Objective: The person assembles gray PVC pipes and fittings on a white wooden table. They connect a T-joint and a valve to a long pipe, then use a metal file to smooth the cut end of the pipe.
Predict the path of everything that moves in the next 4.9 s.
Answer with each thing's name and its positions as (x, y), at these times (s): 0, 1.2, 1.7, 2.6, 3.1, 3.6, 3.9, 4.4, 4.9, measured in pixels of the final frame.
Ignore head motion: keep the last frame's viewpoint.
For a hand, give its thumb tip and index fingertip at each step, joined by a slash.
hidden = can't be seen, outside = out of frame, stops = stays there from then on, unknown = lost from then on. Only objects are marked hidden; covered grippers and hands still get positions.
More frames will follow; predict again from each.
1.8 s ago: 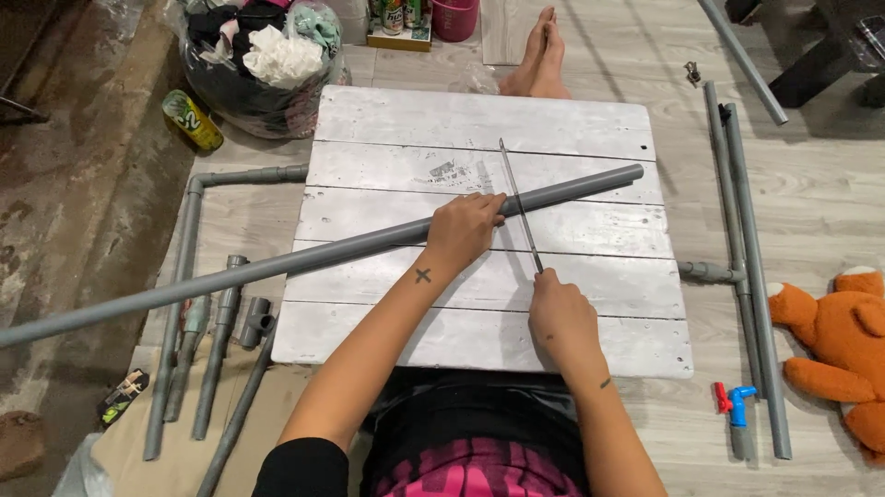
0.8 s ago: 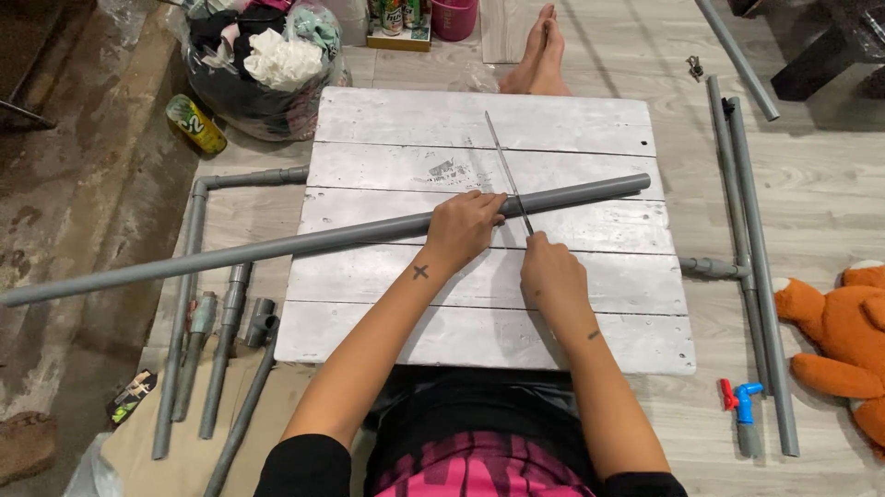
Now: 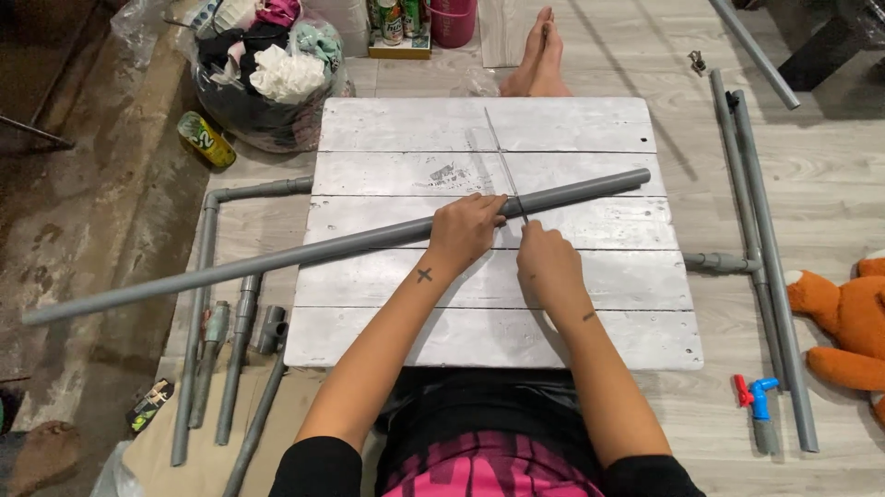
hacksaw blade with black handle: (509, 174) (518, 204) (503, 164) (514, 201) (499, 165) (502, 127) (502, 118) (480, 125) (468, 141)
left hand: (504, 213)/(503, 198) (498, 209)/(497, 196) (499, 208)/(497, 194) (496, 211)/(495, 197) (500, 210)/(498, 196) (504, 211)/(500, 191) (521, 180)/(514, 174) (514, 183)/(510, 187) (485, 158)/(486, 164)
right hand: (529, 240)/(532, 250) (538, 270)/(540, 287) (524, 230)/(529, 240) (536, 260)/(538, 277) (526, 213)/(528, 228) (539, 191)/(532, 216) (535, 190)/(526, 218) (522, 196)/(517, 225) (515, 205)/(515, 233)

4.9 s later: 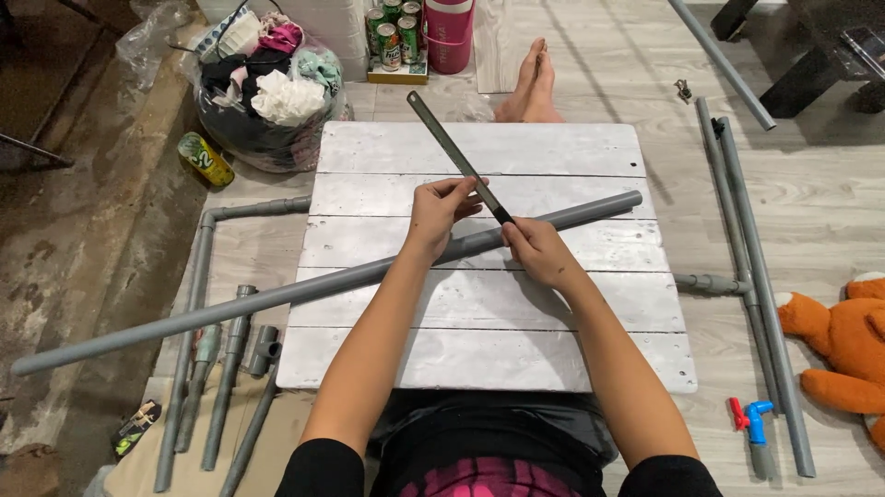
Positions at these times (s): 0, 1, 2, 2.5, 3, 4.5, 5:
hacksaw blade with black handle: (462, 162) (459, 178) (496, 147) (594, 158) (544, 213) (536, 224) (532, 225)
left hand: (478, 178)/(480, 184) (386, 153)/(397, 151) (439, 173)/(439, 196) (447, 177)/(443, 204) (460, 188)/(452, 210) (447, 176)/(462, 187) (498, 250)/(496, 223)
right hand: (509, 223)/(509, 250) (513, 228)/(519, 255) (536, 209)/(532, 238) (628, 233)/(588, 248) (576, 278)/(575, 272) (565, 284)/(559, 272) (563, 284)/(558, 272)

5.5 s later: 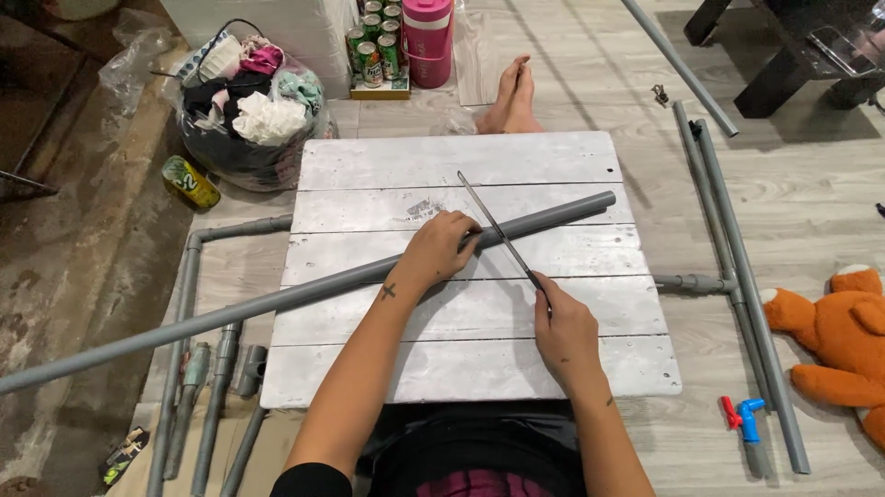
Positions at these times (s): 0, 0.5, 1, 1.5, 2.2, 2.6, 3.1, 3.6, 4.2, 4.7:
long gray PVC pipe: (311, 289) (313, 290) (315, 290) (316, 289) (316, 290) (314, 289) (337, 284) (347, 277) (314, 295) (315, 294)

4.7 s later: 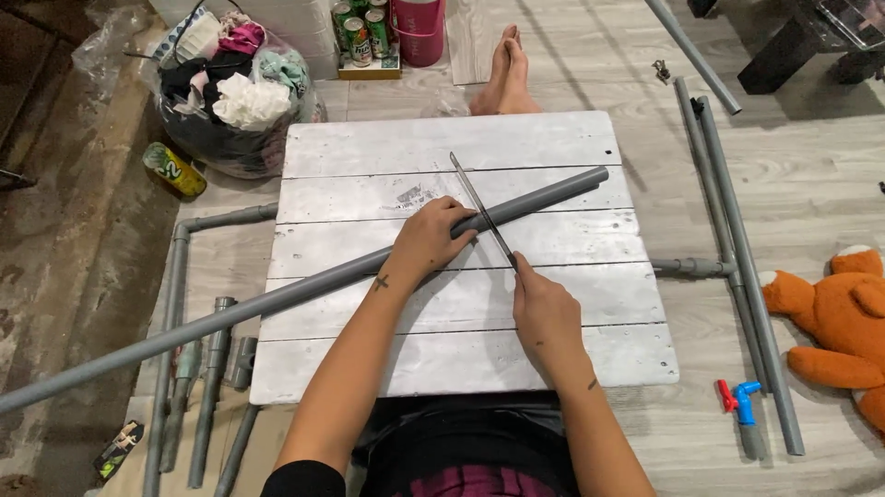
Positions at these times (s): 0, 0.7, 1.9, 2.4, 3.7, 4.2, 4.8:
right hand: (523, 277)/(518, 253) (531, 299)/(526, 270) (526, 294)/(523, 270) (529, 307)/(529, 274) (518, 296)/(513, 258) (510, 278)/(508, 241) (510, 281)/(507, 243)

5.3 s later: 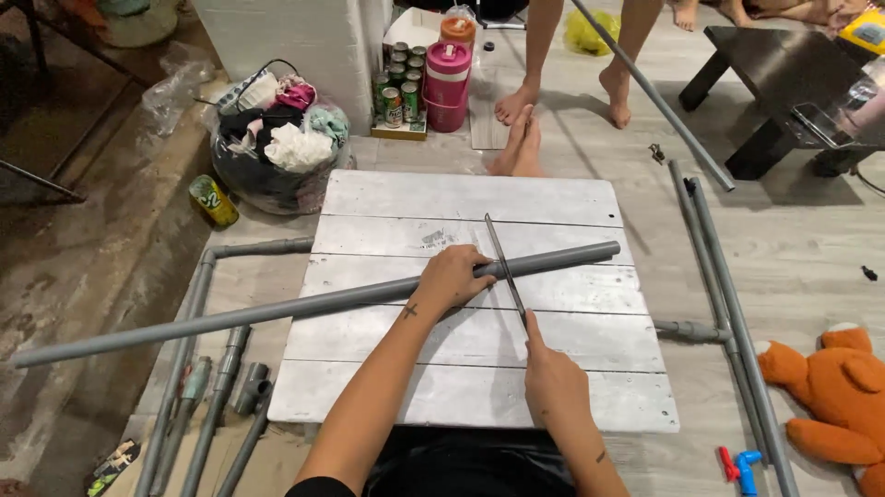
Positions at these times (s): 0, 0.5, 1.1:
right hand: (530, 354)/(533, 314) (536, 343)/(534, 305) (533, 330)/(529, 294)

